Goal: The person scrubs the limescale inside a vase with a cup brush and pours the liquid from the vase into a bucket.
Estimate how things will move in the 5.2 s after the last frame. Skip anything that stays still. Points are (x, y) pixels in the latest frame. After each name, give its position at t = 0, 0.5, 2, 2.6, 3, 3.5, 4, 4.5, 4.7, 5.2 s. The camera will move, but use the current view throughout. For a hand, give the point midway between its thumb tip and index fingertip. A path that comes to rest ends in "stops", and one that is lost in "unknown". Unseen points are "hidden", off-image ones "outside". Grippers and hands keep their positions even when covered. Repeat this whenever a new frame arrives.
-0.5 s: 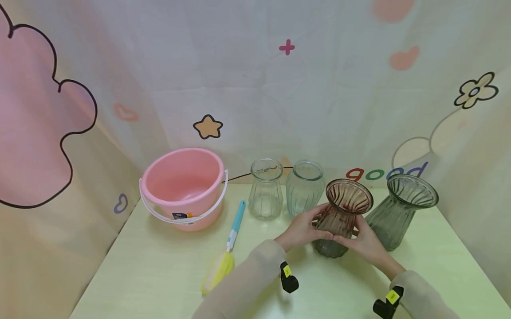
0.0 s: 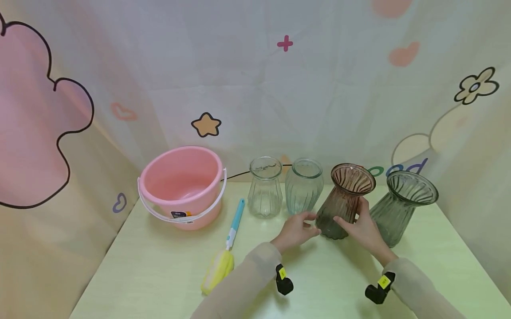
red-and-gray ribbed glass vase: (343, 202) (342, 188) stops
dark gray ribbed glass vase: (398, 208) (398, 208) (398, 208) (394, 210) (394, 210) (379, 224) (351, 232) (305, 233) (288, 233) (278, 231)
left hand: (317, 219) (305, 227) (323, 226) (325, 229) (328, 229) (345, 229) (337, 229) (298, 231) (283, 231) (274, 229)
right hand: (342, 201) (340, 189) (400, 213) (392, 204) (390, 204) (374, 218) (347, 227) (304, 228) (288, 228) (278, 226)

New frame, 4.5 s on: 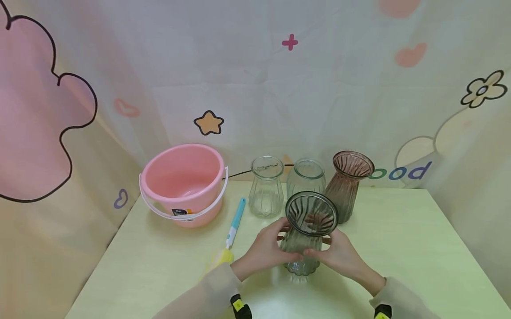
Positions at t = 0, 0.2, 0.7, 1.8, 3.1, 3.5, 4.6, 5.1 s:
dark gray ribbed glass vase: (306, 234) (289, 233) (278, 231) stops
yellow sponge cup brush with blue handle: (229, 245) (229, 245) (229, 245) (229, 245) (228, 244) (224, 242) (214, 240) (214, 220)
left hand: (299, 232) (283, 231) (274, 229) (254, 216) (245, 199) (247, 194) (245, 192) (227, 162)
right hand: (304, 229) (288, 228) (279, 226) (282, 229) stops

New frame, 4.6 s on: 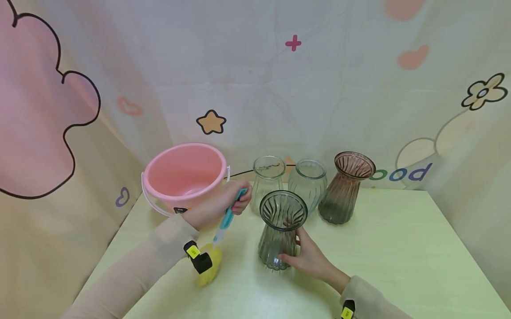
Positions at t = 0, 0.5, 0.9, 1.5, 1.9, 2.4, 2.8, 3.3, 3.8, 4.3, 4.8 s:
yellow sponge cup brush with blue handle: (219, 237) (221, 217) (228, 171) (272, 166) (275, 177) (277, 188) (284, 214) (283, 224) (281, 207) (278, 196) (283, 222)
left hand: (247, 191) (230, 161) (222, 108) (260, 99) (265, 118) (268, 135) (283, 170) (284, 186) (280, 165) (281, 150) (288, 182)

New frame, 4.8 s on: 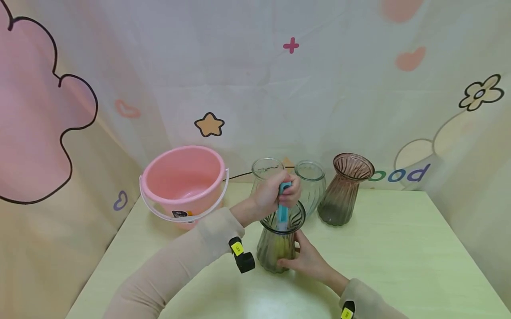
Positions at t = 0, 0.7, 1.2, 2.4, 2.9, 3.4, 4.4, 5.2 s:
left hand: (287, 184) (284, 190) (288, 188) (280, 192) (281, 195) (281, 178) (279, 188) (279, 192)

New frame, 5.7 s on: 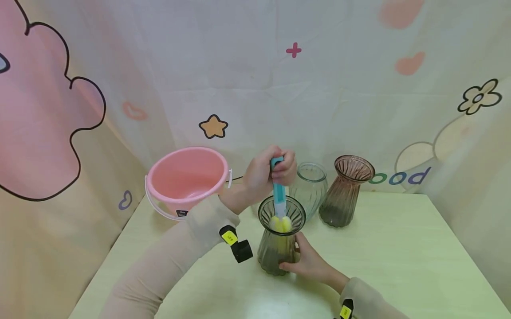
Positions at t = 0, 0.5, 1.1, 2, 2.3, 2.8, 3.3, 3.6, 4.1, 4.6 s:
yellow sponge cup brush with blue handle: (280, 209) (280, 205) (283, 228) (283, 228) (280, 207) (281, 207) (284, 230) (285, 230) (283, 230) (282, 212)
left hand: (280, 164) (276, 158) (286, 187) (285, 185) (279, 161) (279, 162) (288, 190) (288, 191) (286, 191) (281, 165)

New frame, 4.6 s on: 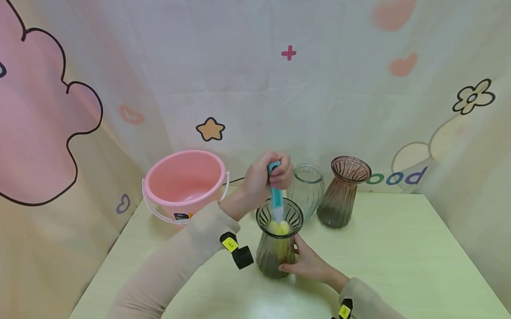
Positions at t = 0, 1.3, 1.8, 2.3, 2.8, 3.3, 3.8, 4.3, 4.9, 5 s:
yellow sponge cup brush with blue handle: (278, 214) (282, 232) (279, 214) (278, 212) (283, 232) (282, 232) (281, 222) (276, 206) (259, 155) (248, 156)
left hand: (277, 167) (286, 192) (278, 169) (277, 169) (286, 193) (284, 193) (283, 177) (277, 155) (240, 88) (232, 87)

